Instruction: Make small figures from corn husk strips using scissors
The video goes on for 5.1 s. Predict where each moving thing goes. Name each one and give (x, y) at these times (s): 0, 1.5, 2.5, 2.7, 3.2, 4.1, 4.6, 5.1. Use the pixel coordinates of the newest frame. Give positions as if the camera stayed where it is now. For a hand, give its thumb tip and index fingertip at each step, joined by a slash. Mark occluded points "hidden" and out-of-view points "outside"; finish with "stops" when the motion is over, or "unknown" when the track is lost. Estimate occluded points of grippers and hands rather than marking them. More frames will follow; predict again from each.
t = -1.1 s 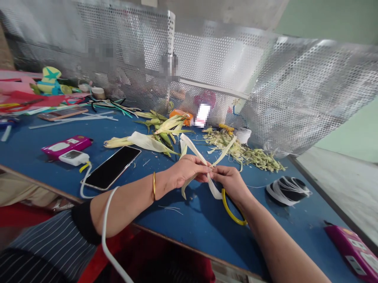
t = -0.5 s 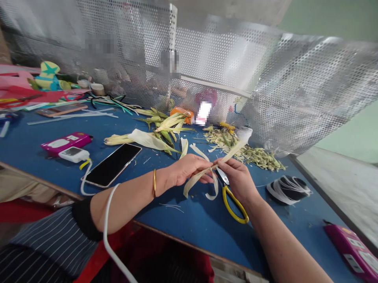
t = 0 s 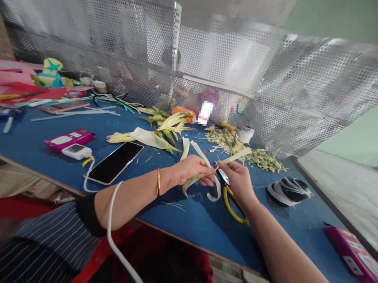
pale corn husk strip figure: (213, 168) (209, 161) (213, 163) (213, 162) (202, 152) (216, 165) (213, 160) (217, 162)
left hand: (221, 171)/(215, 175) (214, 161)/(212, 163) (216, 165)/(218, 165) (218, 166)/(216, 165) (204, 154)/(204, 153) (221, 175)/(214, 173) (213, 160)/(211, 161) (215, 164)/(216, 167)
right hand: (221, 160)/(218, 163) (204, 179)/(195, 177) (216, 164)/(219, 169) (214, 163)/(216, 168) (212, 167)/(212, 159) (218, 163)/(222, 175) (223, 161)/(220, 159) (233, 158)/(228, 163)

